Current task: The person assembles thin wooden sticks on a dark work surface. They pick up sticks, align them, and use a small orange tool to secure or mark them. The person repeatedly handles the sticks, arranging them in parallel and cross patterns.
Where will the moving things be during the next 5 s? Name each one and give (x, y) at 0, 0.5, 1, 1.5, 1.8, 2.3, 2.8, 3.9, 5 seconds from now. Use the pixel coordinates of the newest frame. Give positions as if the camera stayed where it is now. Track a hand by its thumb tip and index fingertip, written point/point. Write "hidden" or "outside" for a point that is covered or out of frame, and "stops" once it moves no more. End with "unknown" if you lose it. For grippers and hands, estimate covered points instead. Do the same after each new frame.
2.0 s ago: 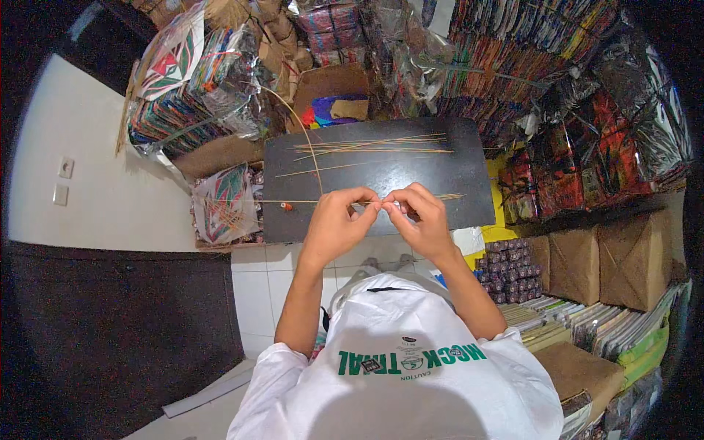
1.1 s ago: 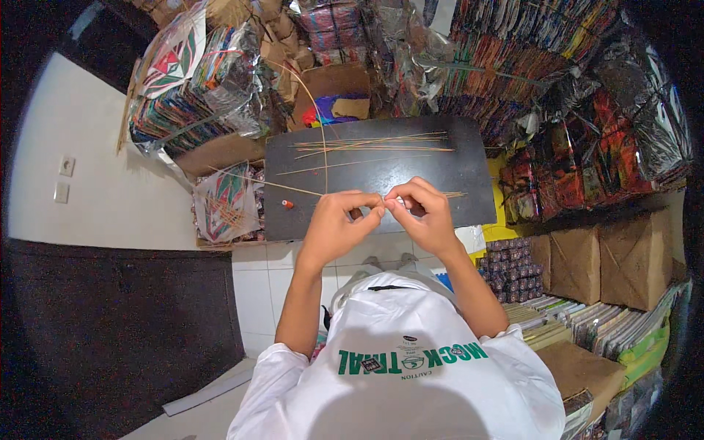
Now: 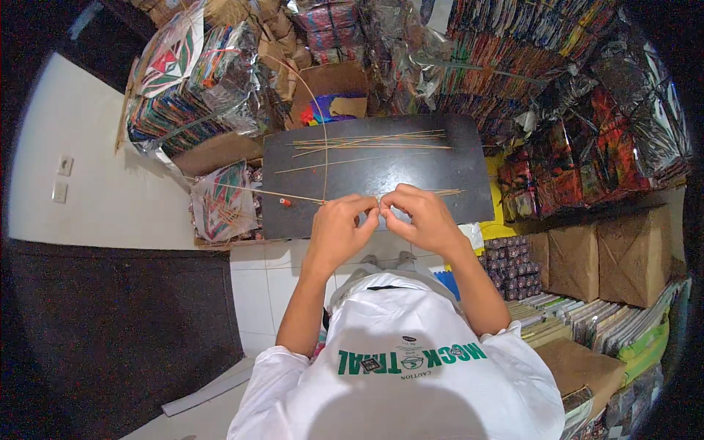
cross-shaped bamboo kite frame: (319, 201) (318, 204) (316, 206) (314, 211) (311, 212) (314, 217) (315, 221) (316, 219) (335, 203)
left hand: (377, 212)/(376, 207) (381, 215)/(381, 208) (377, 213)/(375, 205) (378, 217)/(378, 210) (372, 211)/(373, 205) (376, 222)/(376, 213) (378, 226)/(378, 219) (378, 218)/(379, 210) (397, 203)/(399, 195)
right hand: (386, 213)/(386, 204) (388, 209)/(389, 205) (387, 218)/(388, 209) (386, 212)/(386, 208) (381, 218)/(383, 210) (387, 217)/(387, 210) (386, 220)/(386, 211) (389, 226)/(393, 218) (431, 206)/(434, 179)

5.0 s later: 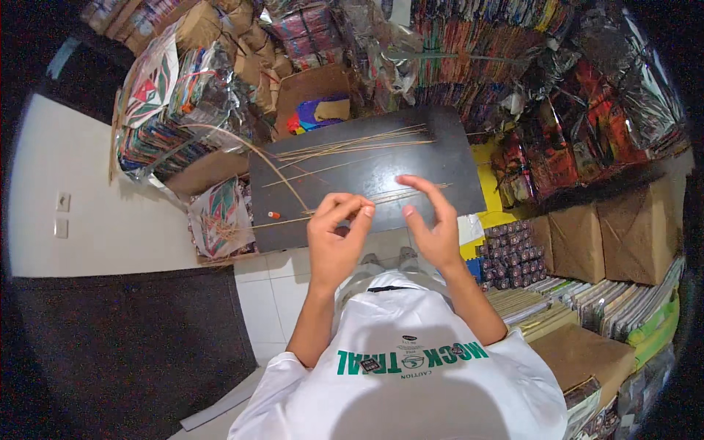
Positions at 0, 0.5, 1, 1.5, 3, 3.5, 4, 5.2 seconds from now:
cross-shaped bamboo kite frame: (307, 217) (321, 196) (308, 176) (304, 179) (298, 220) (298, 221) (298, 213) (293, 217)
left hand: (368, 210)/(370, 201) (383, 189)/(384, 184) (364, 160)/(364, 153) (359, 162)/(358, 154) (351, 198)/(348, 191) (354, 208)/(354, 200) (356, 219)/(358, 207) (349, 214)/(350, 207)
right hand: (406, 208)/(406, 180) (399, 198)/(398, 198) (392, 169)/(392, 173) (372, 164)/(368, 168) (362, 197)/(359, 198) (364, 205)/(364, 205) (363, 216)/(364, 217) (370, 212)/(372, 216)

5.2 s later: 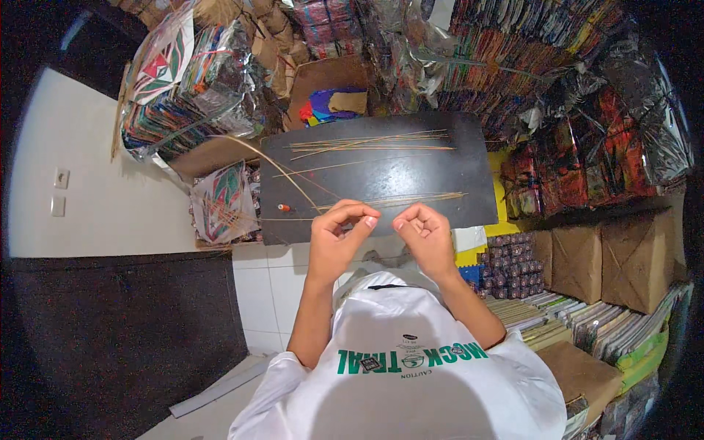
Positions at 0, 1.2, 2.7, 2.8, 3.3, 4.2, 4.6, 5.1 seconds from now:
cross-shaped bamboo kite frame: (315, 219) (318, 223) (313, 222) (314, 222) (330, 225) (331, 230) (295, 257) (257, 279)
left hand: (373, 222)/(375, 214) (379, 227)/(382, 210) (369, 221)/(372, 217) (369, 222)/(372, 218) (383, 241)/(386, 213) (302, 264)/(294, 249) (194, 261)/(196, 250) (176, 270)/(175, 261)
right hand: (395, 221)/(396, 225) (389, 219)/(383, 223) (390, 225)/(390, 230) (391, 224)/(391, 229) (397, 238)/(396, 227) (383, 247)/(386, 250) (349, 263)/(353, 266) (320, 276)/(326, 278)

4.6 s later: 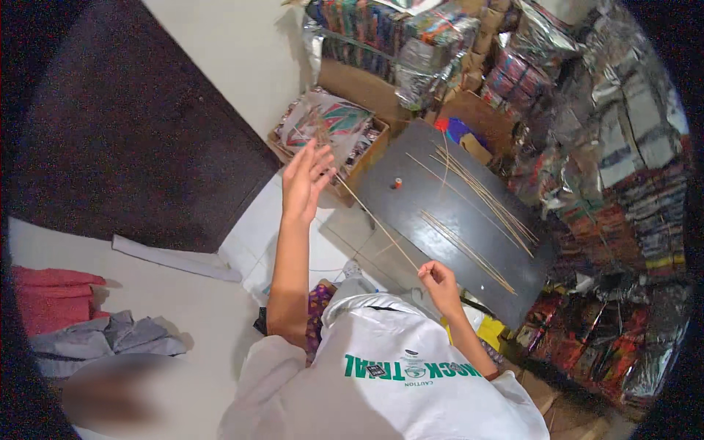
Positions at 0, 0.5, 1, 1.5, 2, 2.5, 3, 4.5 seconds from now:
cross-shaped bamboo kite frame: (383, 229) (341, 216) (340, 202) (345, 181) (338, 156) (315, 138) (315, 132) hidden
left hand: (312, 150)/(316, 143) (277, 139)/(279, 131) (280, 127)/(278, 121) (292, 127)/(299, 127) (280, 152)/(281, 151) (315, 154)/(320, 157) (321, 145)/(324, 146) (326, 168)/(329, 170)
right hand: (421, 271)/(420, 275) (383, 260)/(385, 265) (379, 248)/(383, 252) (380, 215)/(380, 221) (359, 191)/(357, 194) (324, 160)/(322, 162) (321, 147)/(319, 152) (420, 199)/(417, 197)

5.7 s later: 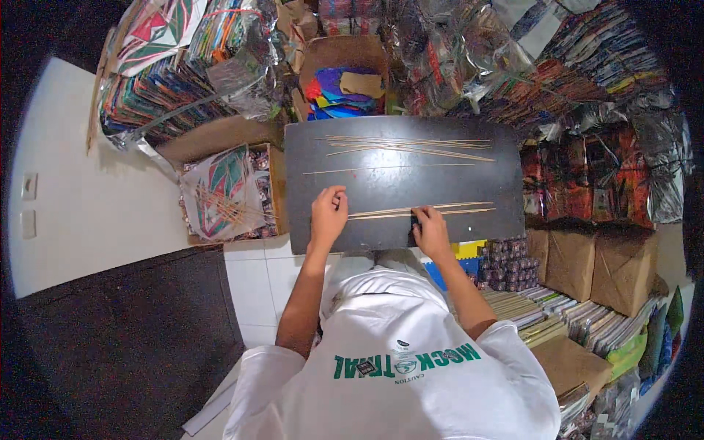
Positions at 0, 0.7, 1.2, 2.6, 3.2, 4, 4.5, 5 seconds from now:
left hand: (343, 197)/(343, 189) (350, 177)/(344, 176) (370, 186)/(367, 186) (335, 238)/(334, 233) (342, 241)/(341, 238) (371, 225)/(367, 213) (408, 203)/(407, 203) (471, 203)/(471, 197)
right hand: (418, 226)/(416, 210) (436, 219)/(433, 207) (422, 208)/(416, 199) (359, 227)/(363, 230) (351, 232)/(346, 230) (368, 210)/(370, 221) (420, 205)/(412, 213) (476, 205)/(469, 204)

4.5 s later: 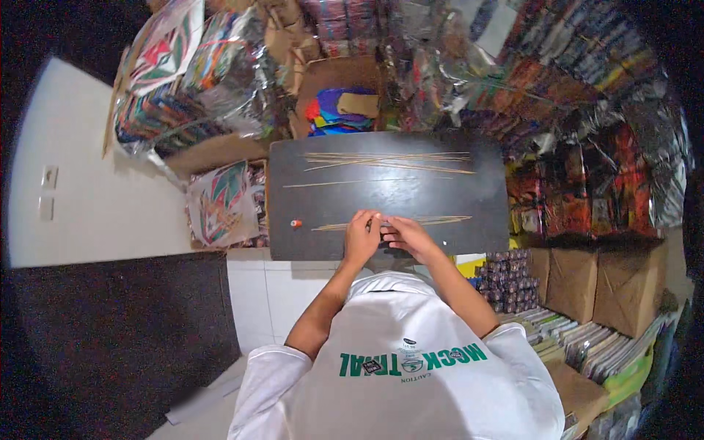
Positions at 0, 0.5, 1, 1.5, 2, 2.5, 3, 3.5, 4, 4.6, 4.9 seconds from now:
thin bamboo stick: (366, 181) (366, 181) (366, 181) (366, 181) (366, 181) (366, 181) (354, 185) (341, 197) (362, 204) (377, 199) (378, 198)
left hand: (378, 215)/(379, 216) (445, 217)/(446, 211) (452, 216)/(451, 206) (373, 216)/(371, 208) (361, 214)/(359, 206) (352, 224)/(352, 215) (348, 211)/(344, 202) (314, 187)/(312, 175) (282, 196)/(275, 185) (346, 217)/(347, 215) (368, 230)/(368, 226)
right hand: (390, 218)/(384, 225) (452, 219)/(445, 219) (475, 201)/(473, 207) (487, 186)/(489, 187) (478, 184)/(478, 179) (437, 187)/(437, 182) (441, 203)/(441, 200) (445, 211)/(444, 208) (461, 204)/(461, 203) (453, 203)/(454, 203) (450, 200)/(452, 197)

